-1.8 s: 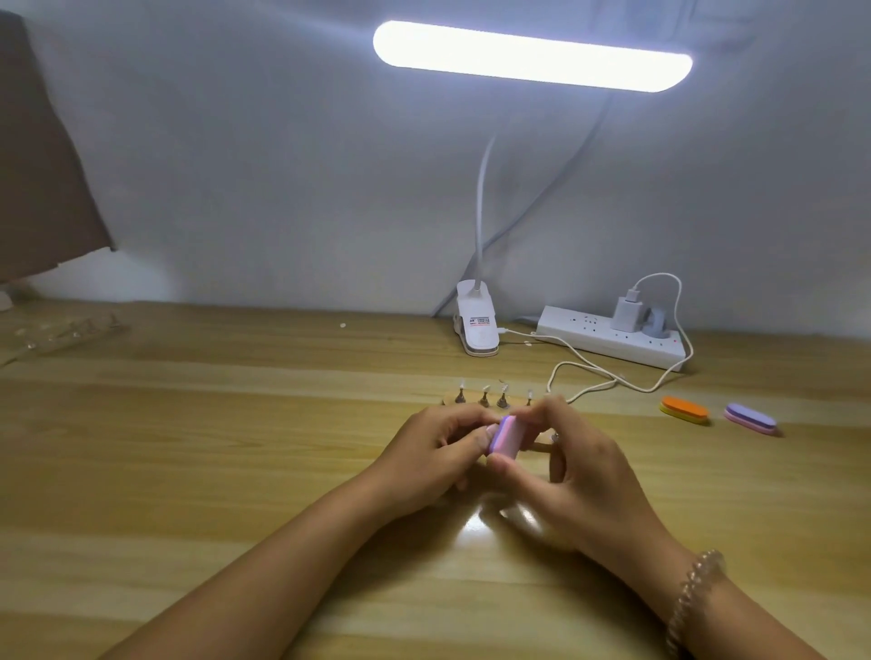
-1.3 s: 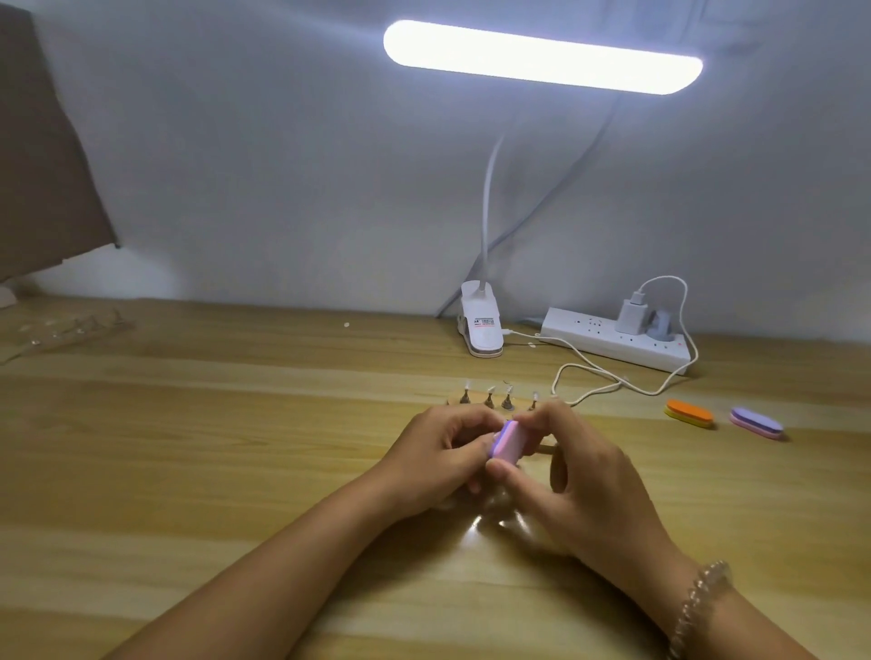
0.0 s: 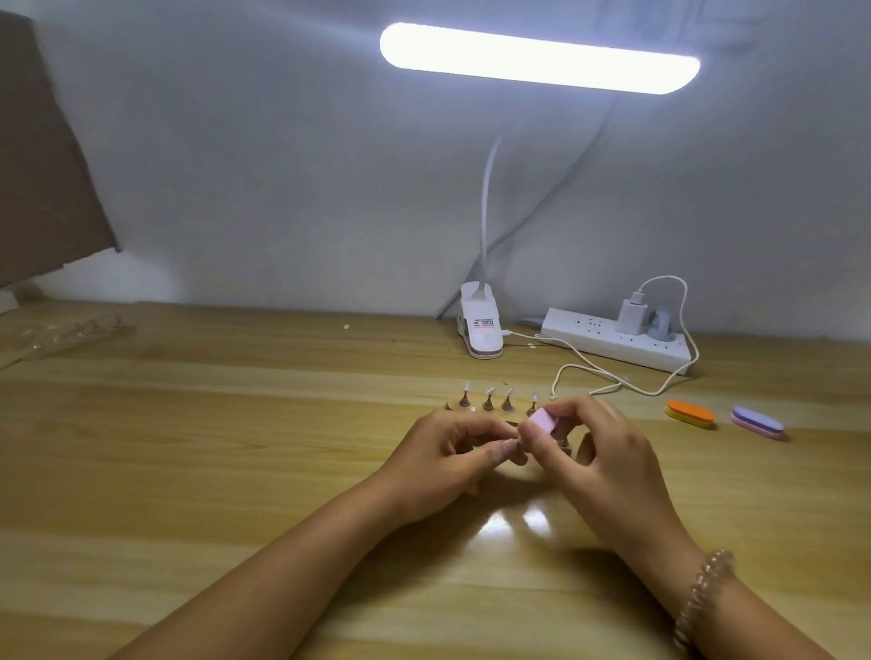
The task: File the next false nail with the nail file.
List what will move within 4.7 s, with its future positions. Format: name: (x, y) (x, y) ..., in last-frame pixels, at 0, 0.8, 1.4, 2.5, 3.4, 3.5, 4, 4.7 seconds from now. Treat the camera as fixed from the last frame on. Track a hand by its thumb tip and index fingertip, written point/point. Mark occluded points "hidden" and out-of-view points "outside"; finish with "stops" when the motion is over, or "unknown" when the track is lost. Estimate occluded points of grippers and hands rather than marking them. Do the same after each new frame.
pink and purple nail buffer: (542, 422) (517, 431) (534, 428) (513, 442) (512, 442) (534, 427) (519, 436) (522, 429)
false nail on metal holder: (519, 438) (499, 432) (512, 445) (498, 433) (496, 442) (506, 438) (502, 452) (501, 440)
left hand: (510, 442)/(528, 446) (497, 430)/(517, 442) (508, 451)/(528, 444) (494, 431)/(513, 439) (493, 446)/(511, 444) (500, 447)/(518, 442) (505, 449)/(525, 445) (499, 437)/(512, 429)
right hand: (523, 433)/(538, 423) (497, 451)/(526, 426) (514, 439)/(534, 428) (498, 461)/(517, 434) (497, 456)/(522, 439) (511, 439)/(540, 425) (502, 449)/(516, 430) (504, 445)/(525, 417)

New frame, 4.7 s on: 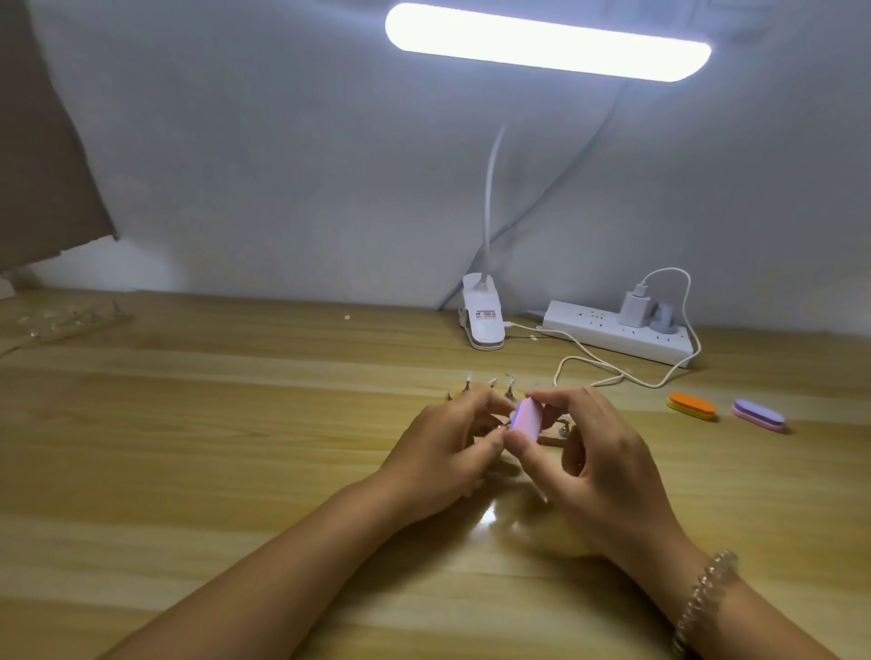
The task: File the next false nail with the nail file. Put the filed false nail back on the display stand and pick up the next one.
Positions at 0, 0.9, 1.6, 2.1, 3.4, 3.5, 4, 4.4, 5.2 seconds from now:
pink and purple nail buffer: (525, 419) (521, 428) (563, 388) (526, 416) (583, 441) (584, 441) (567, 449) (561, 434) (534, 417)
wooden nail display stand: (550, 440) (550, 440) (550, 440) (550, 440) (550, 440) (511, 430) (515, 445) (562, 438) (562, 438)
false nail on metal holder: (504, 430) (503, 432) (515, 419) (505, 429) (472, 416) (482, 413) (500, 430) (510, 408) (510, 408)
false nail on metal holder: hidden hidden hidden hidden hidden hidden hidden (487, 417) (508, 408)
left hand: (501, 428)/(515, 420) (507, 434)/(520, 438) (502, 427)/(518, 429) (503, 430)/(507, 437) (469, 413)/(461, 401) (477, 418)/(472, 411) (504, 446)/(497, 433) (485, 428)/(489, 422) (493, 410)/(507, 424)
right hand: (507, 435)/(528, 407) (506, 440)/(525, 420) (562, 398)/(560, 392) (510, 432)/(529, 410) (533, 424)/(542, 423) (532, 425)/(542, 424) (515, 442)/(529, 431) (539, 463)/(545, 429) (522, 450)/(528, 355)

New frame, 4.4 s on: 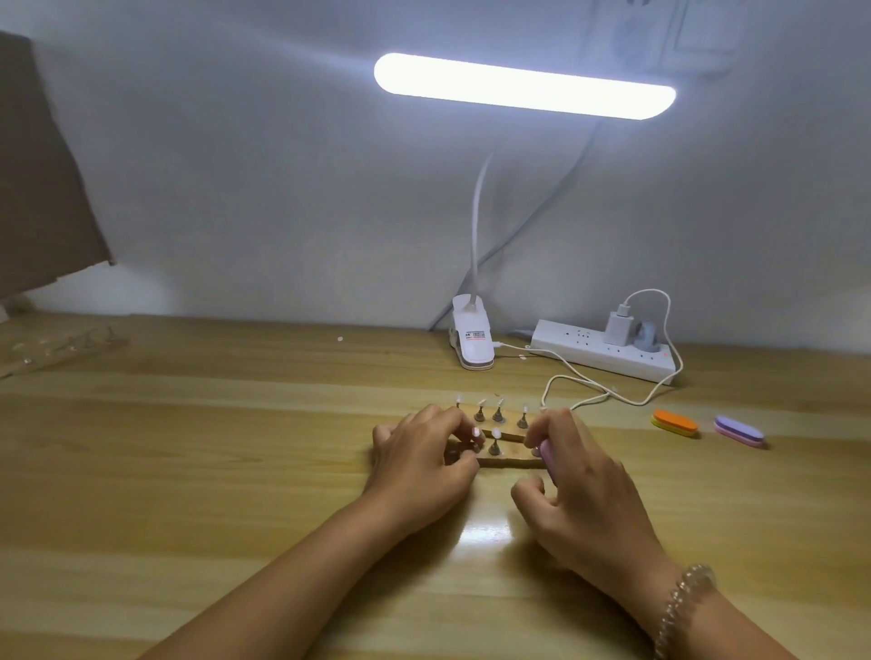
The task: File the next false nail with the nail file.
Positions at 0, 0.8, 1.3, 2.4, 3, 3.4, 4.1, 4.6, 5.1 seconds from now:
pink and purple nail buffer: (547, 455) (520, 438) (527, 440) (535, 433) (511, 463) (517, 453) (510, 457) (523, 435) (510, 454)
false nail on metal holder: (476, 438) (496, 430) (498, 454) (502, 445) (494, 458) (498, 453) stops
left hand: (475, 449)/(479, 443) (482, 432)/(495, 446) (496, 450)/(510, 463) (493, 449)/(501, 455) (493, 450)/(505, 462) (498, 448)/(503, 460) (504, 467)/(509, 460) (505, 447)/(507, 461) (492, 444)/(498, 466)
right hand: (527, 484)/(532, 450) (510, 471)/(513, 378) (500, 464)/(534, 440) (504, 453)/(540, 427) (483, 485)/(525, 460) (484, 474)/(533, 455) (481, 476)/(520, 454) (495, 453)/(527, 432) (490, 470)/(521, 449)

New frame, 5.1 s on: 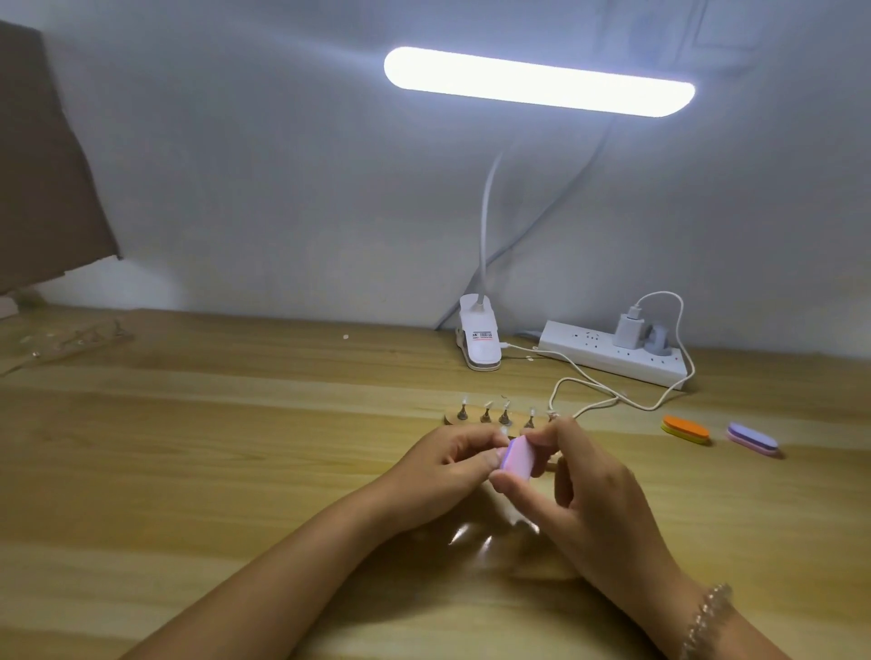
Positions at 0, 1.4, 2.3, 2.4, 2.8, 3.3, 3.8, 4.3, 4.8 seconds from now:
pink and purple nail buffer: (517, 459) (515, 461) (529, 445) (517, 461) (513, 468) (518, 459) (531, 442) (518, 461) (527, 464)
left hand: (499, 447)/(504, 470) (505, 446)/(503, 465) (507, 450)/(508, 474) (503, 452)/(501, 474) (507, 456)/(511, 474) (507, 455)/(511, 477) (513, 454)/(529, 464) (502, 444)/(516, 457) (506, 457)/(516, 477)
right hand: (496, 474)/(528, 454) (486, 488)/(530, 459) (504, 465)/(534, 451) (493, 486)/(525, 462) (487, 495)/(526, 465) (496, 476)/(524, 464) (514, 452)/(529, 444) (487, 481)/(523, 452) (493, 494)/(531, 457)

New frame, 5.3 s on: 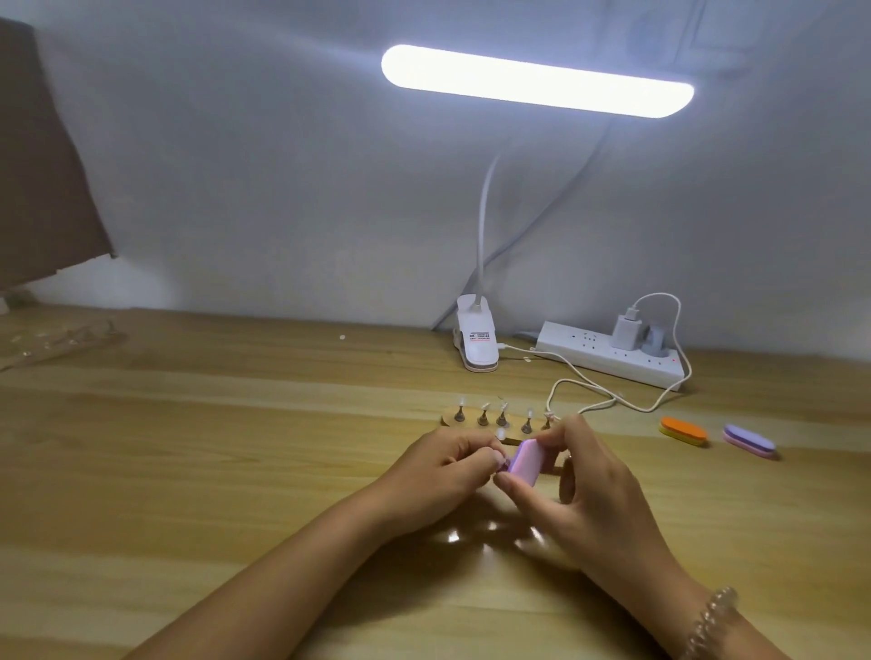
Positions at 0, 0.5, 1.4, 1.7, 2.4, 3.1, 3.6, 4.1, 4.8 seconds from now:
pink and purple nail buffer: (525, 461) (514, 477) (528, 460) (525, 462) (516, 471) (514, 469) (520, 466) (537, 450) (518, 463)
left hand: (501, 455)/(504, 483) (496, 458)/(505, 482) (497, 456)/(506, 477) (496, 457)/(508, 479) (490, 455)/(502, 478) (497, 455)/(514, 472) stops
right hand: (493, 488)/(536, 458) (487, 504)/(525, 469) (495, 490)/(537, 459) (493, 490)/(535, 464) (485, 495)/(528, 470) (486, 497)/(527, 464) (488, 492)/(526, 460) (503, 475)/(541, 449) (489, 488)/(518, 454)

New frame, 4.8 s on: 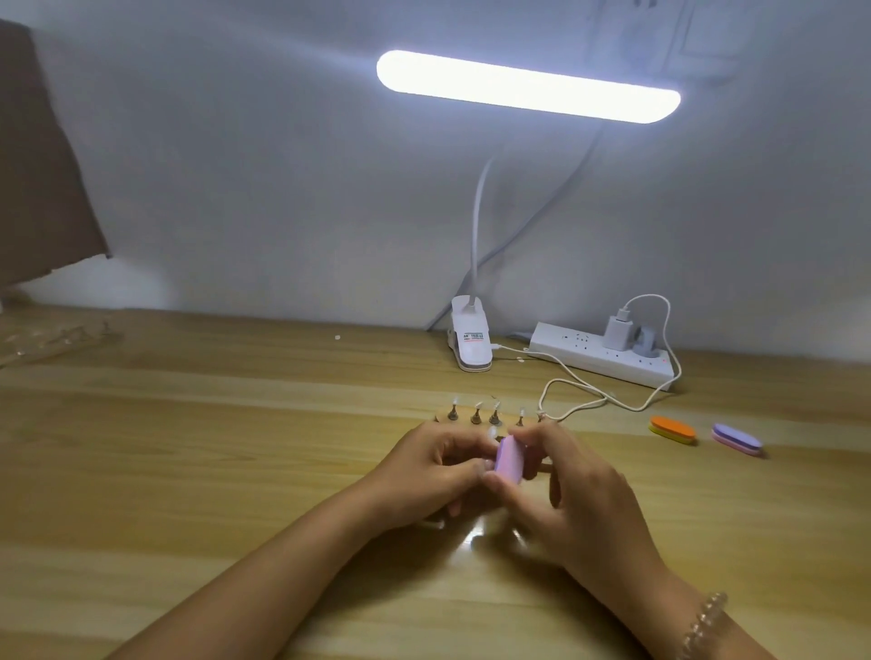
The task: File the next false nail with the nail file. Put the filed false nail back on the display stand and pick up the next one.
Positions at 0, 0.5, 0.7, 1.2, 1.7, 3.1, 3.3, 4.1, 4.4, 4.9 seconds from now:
pink and purple nail buffer: (509, 460) (520, 448) (498, 467) (512, 454) (521, 448) (633, 446) (634, 457) (718, 526) outside outside
wooden nail display stand: (543, 467) (543, 467) (543, 467) (543, 467) (543, 467) (543, 467) (543, 467) (602, 506) outside outside
false nail on metal holder: (493, 433) (493, 433) (493, 433) (493, 433) (493, 433) (493, 433) (493, 433) (577, 473) outside outside
false nail on metal holder: (491, 464) (501, 455) (499, 456) (494, 457) (500, 452) (466, 431) (466, 432) (551, 463) outside outside
left hand: (488, 461)/(511, 469) (494, 460)/(513, 470) (491, 452)/(517, 457) (490, 453)/(514, 465) (492, 456)/(503, 464) (467, 423)/(469, 425) (469, 426)/(473, 432) (507, 465)/(482, 436) (514, 488)/(491, 449) unknown
right hand: (481, 484)/(509, 451) (492, 468)/(517, 445) (475, 490)/(496, 451) (483, 473)/(511, 452) (492, 466)/(523, 450) (625, 438)/(621, 431) (603, 456)/(613, 454) (648, 541)/(664, 536) outside outside

